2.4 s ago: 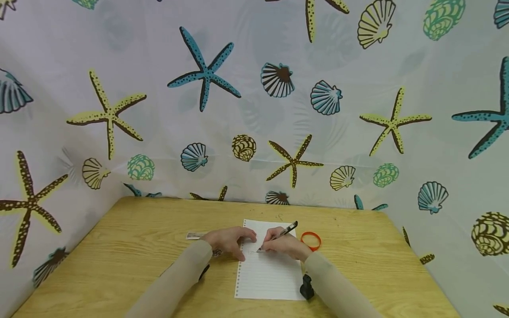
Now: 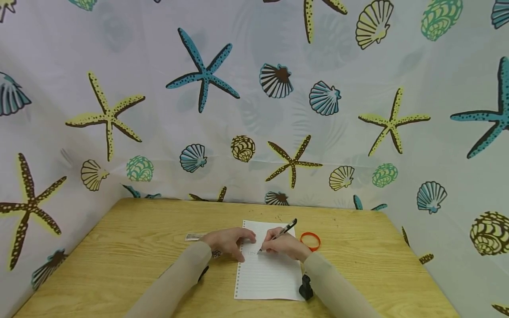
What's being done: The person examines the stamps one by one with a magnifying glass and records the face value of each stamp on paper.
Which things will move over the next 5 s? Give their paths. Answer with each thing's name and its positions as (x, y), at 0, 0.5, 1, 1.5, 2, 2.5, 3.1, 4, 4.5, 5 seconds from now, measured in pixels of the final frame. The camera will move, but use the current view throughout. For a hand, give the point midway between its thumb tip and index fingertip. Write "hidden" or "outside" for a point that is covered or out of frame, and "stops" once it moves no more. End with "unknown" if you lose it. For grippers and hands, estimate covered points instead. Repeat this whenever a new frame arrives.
black and clear pen: (278, 236) (283, 233) (286, 232) (292, 232) (291, 245) (291, 247) (291, 251) (311, 249) (325, 251) (334, 253)
right hand: (250, 238) (253, 234) (255, 232) (258, 230) (262, 230) (268, 226) (268, 227) (287, 226) (299, 225) (306, 230)

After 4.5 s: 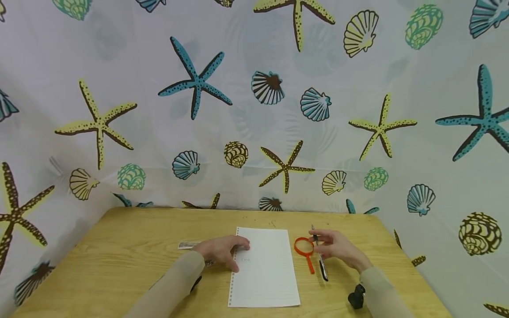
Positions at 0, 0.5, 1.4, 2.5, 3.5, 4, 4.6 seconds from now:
black and clear pen: (320, 255) (329, 258) stops
left hand: (234, 248) (234, 248) (234, 249) (235, 249) (229, 238) (219, 236) (211, 235)
right hand: (294, 230) (301, 235) (301, 240) (302, 234) (291, 248) (287, 251) (287, 250)

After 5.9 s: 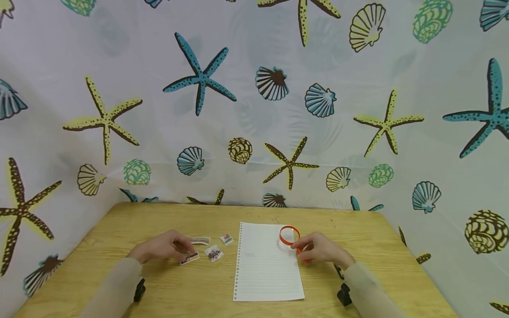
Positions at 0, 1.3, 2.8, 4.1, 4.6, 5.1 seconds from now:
red magnifying glass: (293, 242) (257, 250) (222, 261) (194, 264) stops
left hand: (185, 245) (180, 247) (179, 249) (176, 246) stops
right hand: (277, 243) (247, 252) (217, 261) (192, 263) stops

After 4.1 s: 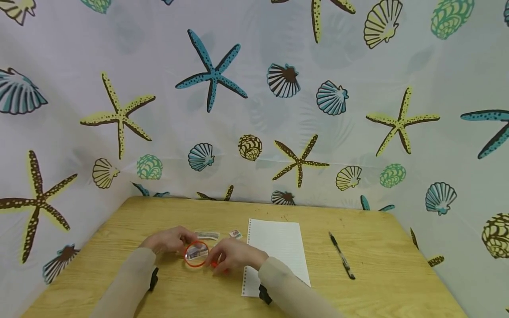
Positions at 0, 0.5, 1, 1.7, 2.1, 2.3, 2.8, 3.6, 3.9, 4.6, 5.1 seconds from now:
red magnifying glass: (204, 258) (203, 257) (202, 257) (202, 256) (201, 258) (200, 258) (200, 259) (205, 262) (211, 257) (244, 246) (264, 242)
left hand: (186, 241) (185, 241) (185, 240) (185, 239) (186, 241) (186, 241) (186, 240) (188, 240) (191, 236) (210, 221) (226, 221)
right hand: (202, 257) (200, 258) (200, 257) (199, 257) (199, 259) (199, 259) (198, 261) (203, 263) (208, 260) (234, 249) (249, 245)

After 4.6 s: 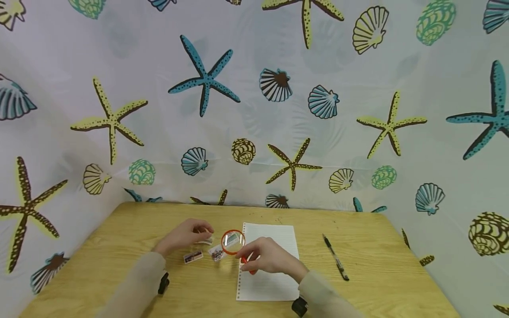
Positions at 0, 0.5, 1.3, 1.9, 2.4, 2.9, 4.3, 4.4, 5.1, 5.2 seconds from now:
red magnifying glass: (238, 249) (258, 245) (288, 244) (305, 244) (309, 246) stops
left hand: (204, 225) (220, 224) (240, 239) (242, 245) stops
right hand: (228, 253) (243, 248) (270, 245) (285, 245) (288, 245) (289, 246) (306, 236) (306, 237) (308, 243) (308, 243)

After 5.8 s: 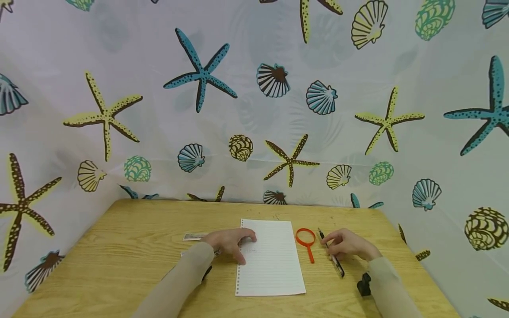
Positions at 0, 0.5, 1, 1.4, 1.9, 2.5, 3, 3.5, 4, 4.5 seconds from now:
black and clear pen: (331, 253) (322, 247) (310, 245) (310, 245) (309, 237) (299, 236) (291, 237) (282, 235) stops
right hand: (304, 237) (298, 232) (288, 229) (284, 231) (279, 230) (264, 228) (257, 232) (252, 236) stops

